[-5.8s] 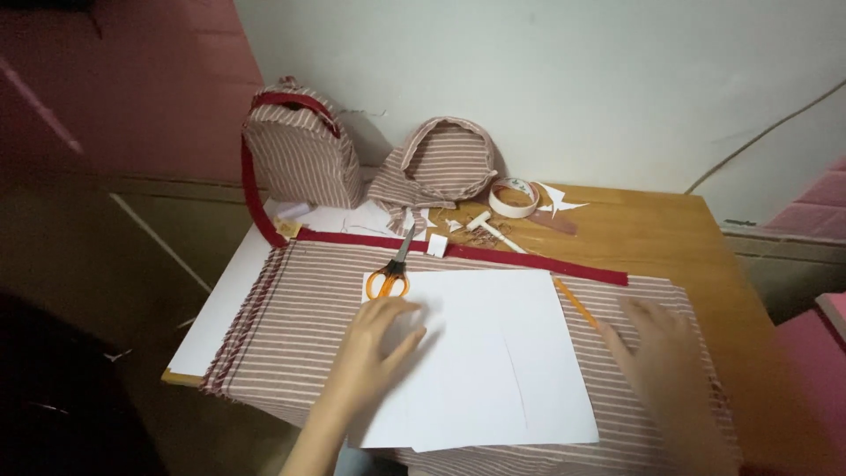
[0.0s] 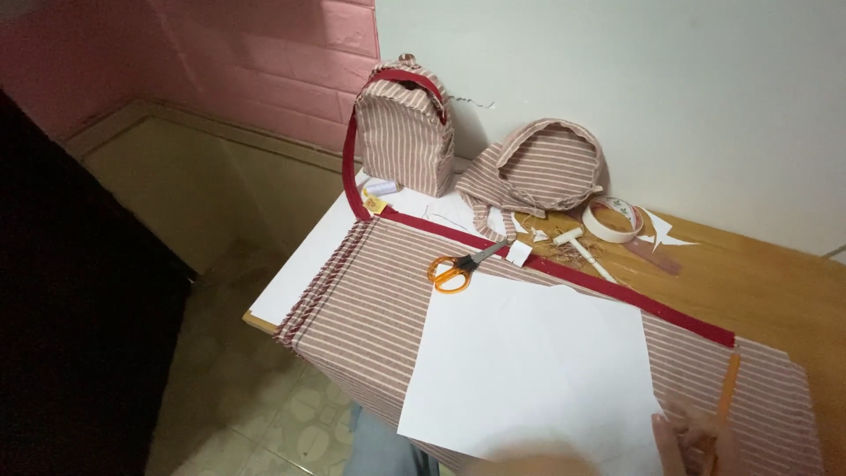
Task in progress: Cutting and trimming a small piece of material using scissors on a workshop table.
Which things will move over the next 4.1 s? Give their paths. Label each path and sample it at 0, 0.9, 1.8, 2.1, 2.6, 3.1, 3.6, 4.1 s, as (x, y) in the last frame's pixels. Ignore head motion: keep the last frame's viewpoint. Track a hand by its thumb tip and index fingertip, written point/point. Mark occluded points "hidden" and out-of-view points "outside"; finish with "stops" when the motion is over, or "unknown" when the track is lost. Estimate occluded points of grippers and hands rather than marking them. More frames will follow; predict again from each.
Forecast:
orange-handled scissors: (464, 264) (461, 264) (416, 378) (485, 378) (649, 296) (668, 259) (637, 255) (613, 248)
orange pencil: (724, 403) (713, 416) (723, 374) (706, 360) stops
left hand: outside/(844, 265) (449, 275)/(426, 274) (398, 419)/(417, 397) (471, 421)/(485, 404) (609, 327)/(622, 305) (533, 258)/(542, 245) (481, 198)/(476, 208) (483, 198)/(476, 202)
right hand: (645, 419)/(651, 424) (697, 438)/(664, 431) (718, 406)/(701, 372) (682, 409)/(661, 369) (613, 340)/(612, 298) (615, 269)/(624, 260) (595, 269)/(606, 259) (586, 271)/(586, 257)

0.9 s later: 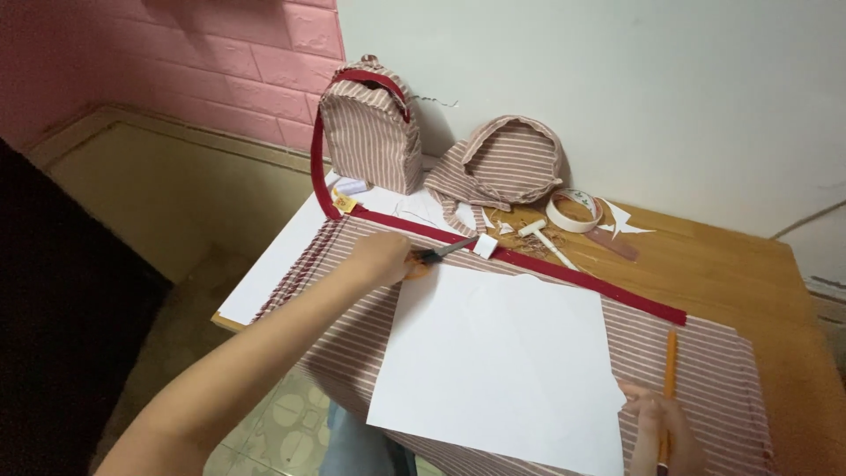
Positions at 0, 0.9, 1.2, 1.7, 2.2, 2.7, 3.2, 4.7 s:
orange-handled scissors: (428, 257) (384, 367) (448, 361) (593, 273) (617, 242) (590, 239) (567, 233) (547, 250)
orange pencil: (669, 390) (676, 349) (657, 336) stops
thin piece of thread: hidden hidden hidden hidden hidden hidden (444, 197) (504, 194)
left hand: (419, 268)/(397, 269) (370, 410)/(389, 389) (439, 406)/(453, 389) (563, 307)/(576, 286) (496, 248)/(504, 235) (449, 194)/(445, 203) (450, 194)/(445, 197) (503, 195)/(502, 193)
right hand: (655, 411)/(627, 408) (673, 380)/(658, 349) (638, 383)/(619, 348) (570, 321)/(570, 281) (574, 255)/(582, 247) (556, 256)/(566, 246) (547, 258)/(547, 245) (537, 270)/(528, 280)

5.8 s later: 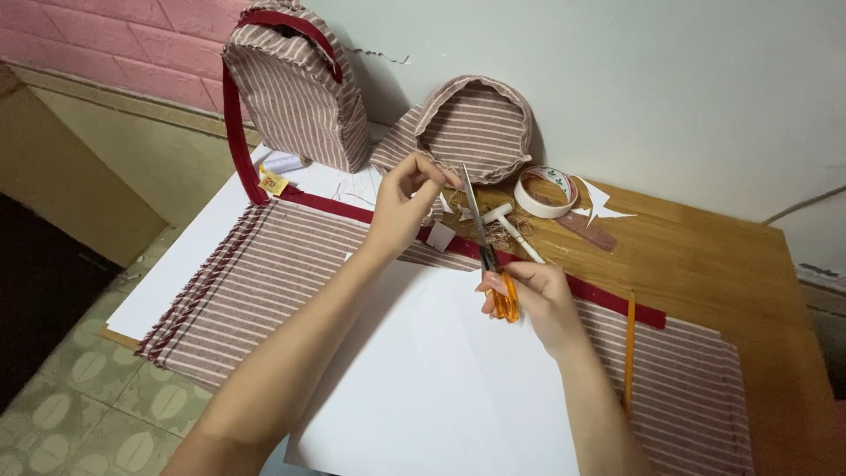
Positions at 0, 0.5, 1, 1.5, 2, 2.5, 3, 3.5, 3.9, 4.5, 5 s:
orange-handled scissors: (488, 257) (491, 255) (490, 253) (491, 253) (492, 253) (492, 249) (561, 233) (540, 239) (551, 237) (582, 226) (528, 236)
thin piece of thread: (451, 181) (449, 180) (447, 182) (447, 182) (448, 181) (448, 180) (485, 242) (495, 260) (494, 253) (479, 232) (464, 186)
left hand: (444, 176)/(443, 181) (445, 182)/(446, 185) (440, 182)/(439, 184) (441, 180)/(440, 183) (439, 177)/(439, 179) (442, 181)/(445, 182) (487, 246)/(488, 241) (494, 262)/(492, 259) (486, 252)/(485, 251) (478, 235)/(481, 233) (463, 187)/(469, 188)
right hand: (486, 273)/(482, 292) (489, 272)/(485, 291) (489, 272)/(486, 289) (490, 269)/(489, 290) (492, 269)/(490, 289) (490, 267)/(490, 281) (506, 257)/(534, 240) (495, 267)/(517, 250) (507, 259)/(526, 246) (530, 243)/(559, 230) (511, 252)/(503, 254)

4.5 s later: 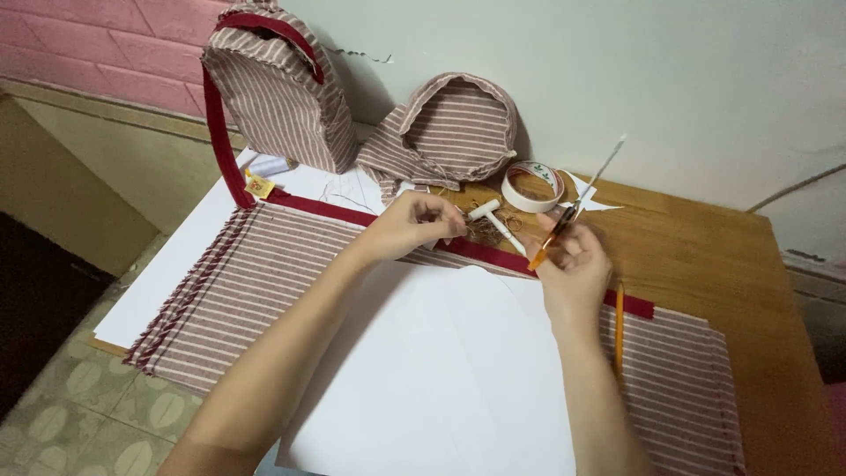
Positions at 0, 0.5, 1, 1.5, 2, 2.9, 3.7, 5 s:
orange-handled scissors: (566, 219) (511, 231) (448, 262) (448, 262) (446, 263) (513, 236) (483, 265) (480, 266)
thin piece of thread: (465, 229) (449, 183) (440, 176) (425, 174) (420, 173) (435, 179) (450, 195) (448, 195)
left hand: (464, 231)/(467, 230) (447, 184)/(454, 185) (437, 173)/(443, 174) (424, 168)/(430, 170) (421, 171)/(426, 173) (436, 179)/(440, 176) (454, 189)/(456, 194) (455, 197)/(457, 202)
right hand: (517, 238)/(545, 224) (498, 247)/(490, 250) (489, 260)/(495, 244) (458, 297)/(460, 250) (458, 302)/(468, 238) (498, 269)/(542, 216) (470, 289)/(466, 263) (464, 283)/(459, 259)

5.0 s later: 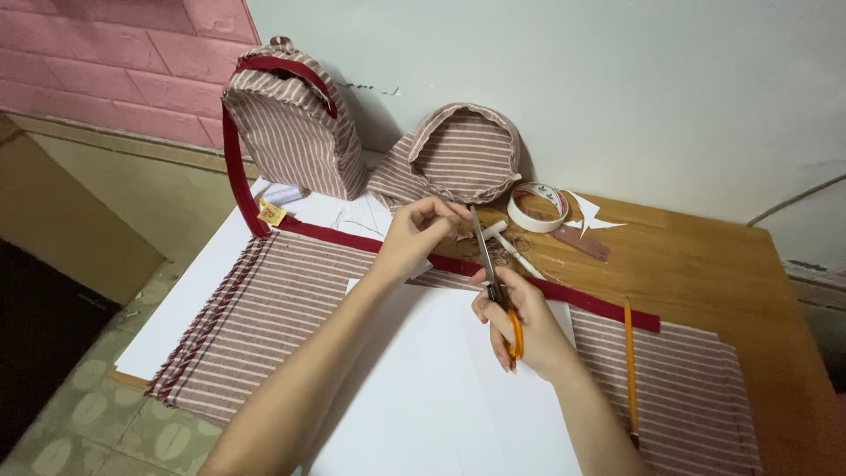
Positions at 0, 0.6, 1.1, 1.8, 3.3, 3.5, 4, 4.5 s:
orange-handled scissors: (494, 288) (549, 262) (531, 267) (495, 281) (539, 277) (536, 279) (530, 280) (536, 277)
thin piece of thread: (459, 219) (452, 219) (474, 217) (452, 217) (492, 263) stops
left hand: (466, 221)/(467, 226) (450, 218)/(448, 217) (472, 220)/(467, 221) (448, 218)/(455, 223) (487, 272)/(488, 263) (488, 271)/(488, 263) (485, 264)/(483, 260) (484, 264)/(482, 262)
right hand: (477, 304)/(471, 281) (518, 261)/(526, 238) (501, 269)/(504, 229) (469, 296)/(468, 253) (499, 269)/(527, 262) stops

